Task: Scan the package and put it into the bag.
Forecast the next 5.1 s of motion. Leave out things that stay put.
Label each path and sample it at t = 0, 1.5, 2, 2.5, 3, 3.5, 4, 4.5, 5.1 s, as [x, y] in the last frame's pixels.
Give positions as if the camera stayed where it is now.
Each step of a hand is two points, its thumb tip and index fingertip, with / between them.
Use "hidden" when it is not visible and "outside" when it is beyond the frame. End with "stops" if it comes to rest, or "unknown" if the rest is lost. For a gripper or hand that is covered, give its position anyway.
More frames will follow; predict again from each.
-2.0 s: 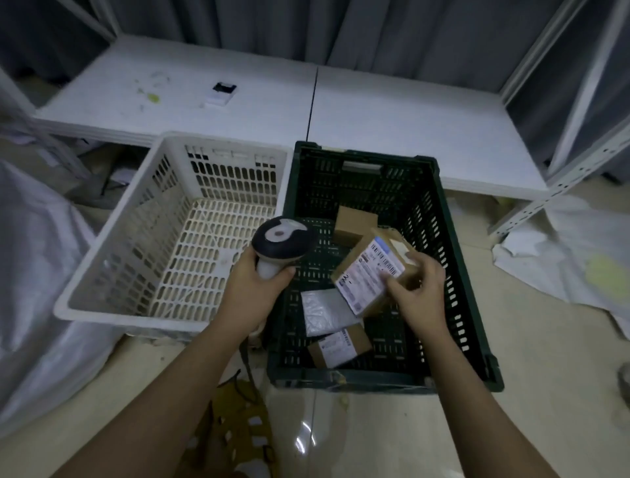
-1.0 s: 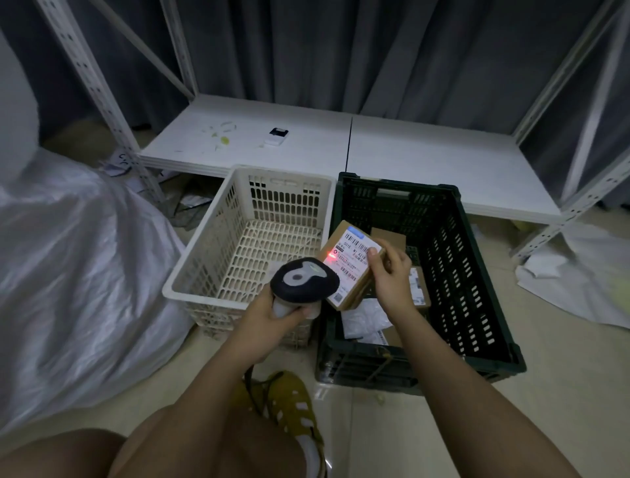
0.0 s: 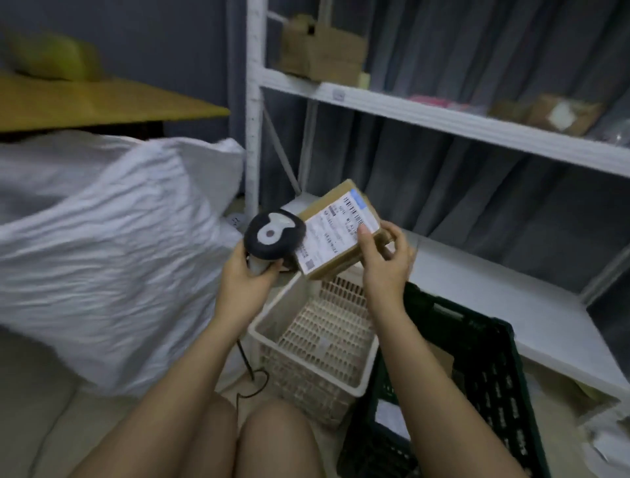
handheld barcode scanner: [273, 239] [392, 278] [408, 348] [392, 345] [377, 326] [366, 329] [360, 332] [360, 335] [369, 346]
oblong taped cardboard box with wraparound label: [415, 437] [415, 437] [415, 437] [400, 432] [431, 359] [405, 373] [403, 377] [407, 377] [425, 352]
left hand: [283, 256]/[268, 232] [392, 297]/[390, 273] [407, 361]/[405, 344] [392, 359]/[391, 338] [382, 339]/[376, 323] [373, 343]/[364, 329] [365, 348]/[358, 337] [367, 352]/[359, 334] [370, 365]/[368, 352]
right hand: [359, 225]/[375, 220] [432, 333]/[436, 325] [409, 449]/[415, 425] [412, 457]/[404, 430] [418, 405]/[437, 377] [388, 413]/[409, 387] [395, 413]/[414, 397] [405, 414]/[427, 395] [419, 393]/[448, 363]

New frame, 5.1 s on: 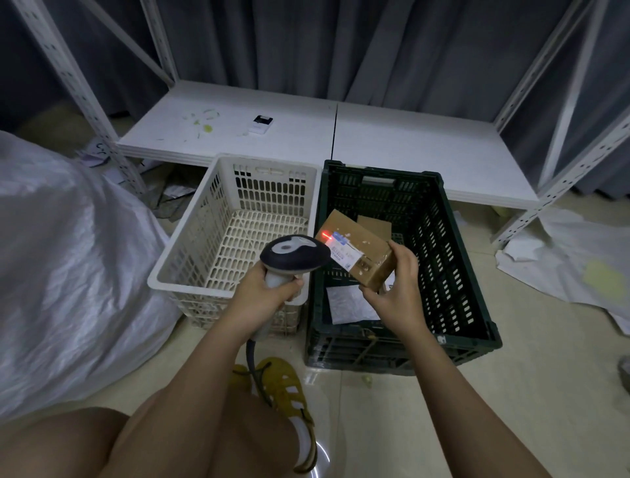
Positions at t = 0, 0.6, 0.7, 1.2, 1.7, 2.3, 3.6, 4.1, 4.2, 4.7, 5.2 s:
handheld barcode scanner: [292, 258] [294, 260] [293, 257] [65, 146] hidden hidden [306, 223] [292, 226] [289, 219] [250, 169] [25, 107]
oblong taped cardboard box with wraparound label: [355, 249] [356, 246] [354, 244] [130, 100] hidden hidden hidden hidden hidden hidden hidden
white plastic pouch: [351, 304] [351, 304] [351, 304] [351, 304] hidden hidden [353, 301] [341, 277] [351, 260] [316, 228] [150, 199]
left hand: [299, 279]/[293, 264] [298, 282]/[292, 267] [299, 280]/[293, 263] [108, 190]/[59, 149] unknown
right hand: [362, 284]/[387, 243] [364, 283]/[389, 241] [360, 281]/[387, 237] [227, 192]/[281, 97] unknown

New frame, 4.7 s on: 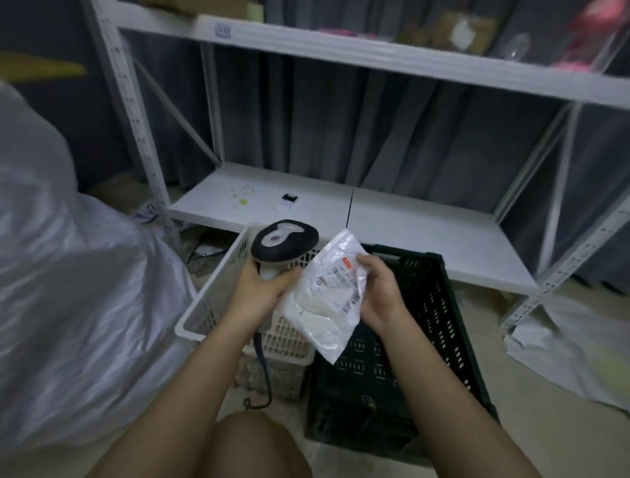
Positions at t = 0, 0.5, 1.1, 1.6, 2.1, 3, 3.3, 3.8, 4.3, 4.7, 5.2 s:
handheld barcode scanner: [282, 245] [169, 209] [130, 221] [154, 222] [63, 191] outside outside [242, 157] [335, 243] [335, 270] [322, 263]
white plastic pouch: [327, 294] [207, 284] [219, 227] [204, 204] [139, 184] hidden hidden hidden hidden hidden hidden
cardboard box with yellow-cornered label: [399, 344] [399, 344] [399, 344] [399, 344] [399, 344] [399, 344] [399, 344] [399, 344] [399, 344] [398, 340] [385, 306]
left hand: [301, 269]/[279, 248] [205, 245]/[172, 218] [168, 260]/[131, 224] [186, 257]/[150, 220] [103, 230]/[55, 189] outside outside [262, 193]/[236, 163] [341, 257]/[332, 245] [339, 280]/[333, 269] [329, 273]/[320, 263]
right hand: [352, 253]/[338, 257] [282, 263]/[284, 239] [285, 198]/[280, 202] [279, 193]/[272, 194] [239, 171]/[233, 174] outside outside [349, 210]/[347, 207] [398, 310]/[399, 311] [384, 354]/[413, 344] [372, 327]/[411, 314]

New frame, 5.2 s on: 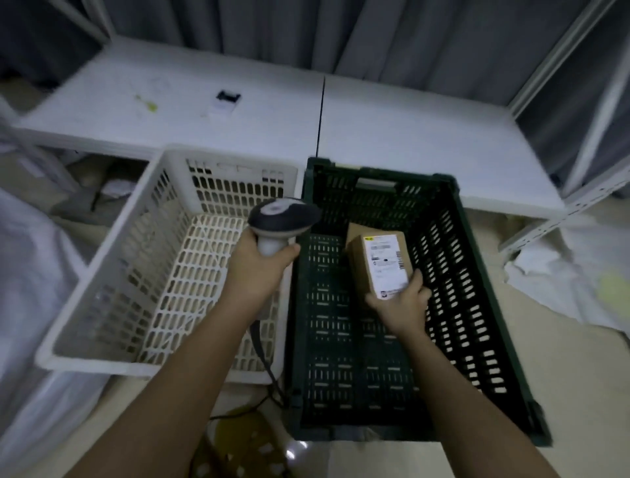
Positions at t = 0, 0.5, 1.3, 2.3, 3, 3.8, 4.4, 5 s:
handheld barcode scanner: [282, 221] outside hidden hidden hidden hidden hidden hidden
cardboard box with yellow-cornered label: [382, 264] [300, 291] hidden hidden hidden hidden hidden hidden
left hand: [296, 239]/[279, 218] [153, 360]/[92, 315] unknown
right hand: [365, 297]/[418, 271] [205, 475]/[382, 253] unknown

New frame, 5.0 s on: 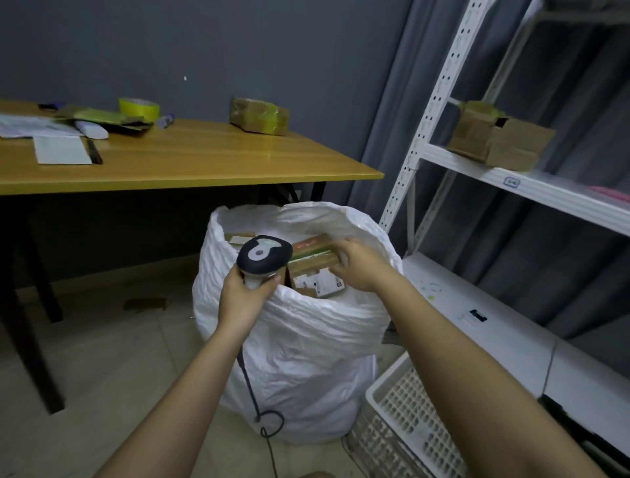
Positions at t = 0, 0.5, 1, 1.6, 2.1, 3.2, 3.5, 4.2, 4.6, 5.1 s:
handheld barcode scanner: [263, 258] [441, 321] [614, 450] [548, 432] [544, 436] [537, 441] [533, 442] [559, 417] outside [625, 378]
left hand: [280, 275]/[259, 256] [460, 346]/[437, 312] outside/[613, 445] [556, 450]/[548, 428] [548, 455]/[545, 431] [545, 458]/[534, 435] [540, 459]/[529, 435] [573, 437]/[552, 411] outside outside/[622, 373]
right hand: [330, 264]/[326, 239] [516, 347]/[519, 311] outside outside outside outside outside outside outside outside

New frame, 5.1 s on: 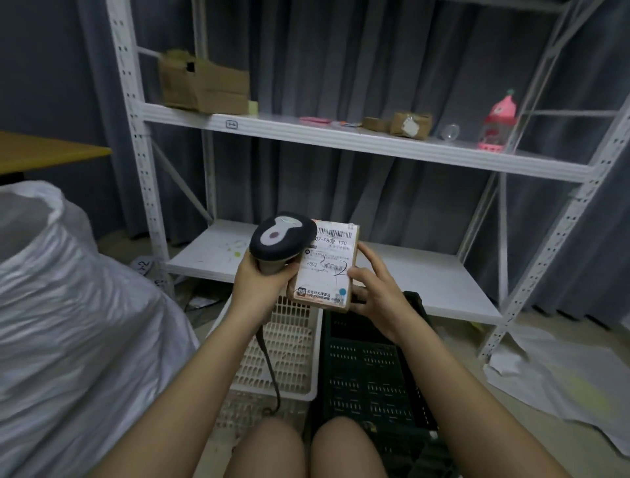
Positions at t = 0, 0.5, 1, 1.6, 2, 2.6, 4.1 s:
handheld barcode scanner: [281, 240] [257, 254] [269, 263] [260, 265] [252, 262] outside outside
small cardboard box with scribbled label: [326, 265] [319, 271] [317, 270] [307, 266] [303, 261] [97, 187] hidden
left hand: [301, 261]/[281, 238] [275, 272]/[255, 250] [282, 281]/[266, 260] [273, 286]/[259, 267] [265, 283]/[249, 267] [3, 257]/outside outside
right hand: [344, 272]/[351, 243] [321, 287]/[350, 249] [315, 286]/[345, 250] [307, 283]/[337, 247] [301, 279]/[332, 242] [100, 217]/[154, 167] outside

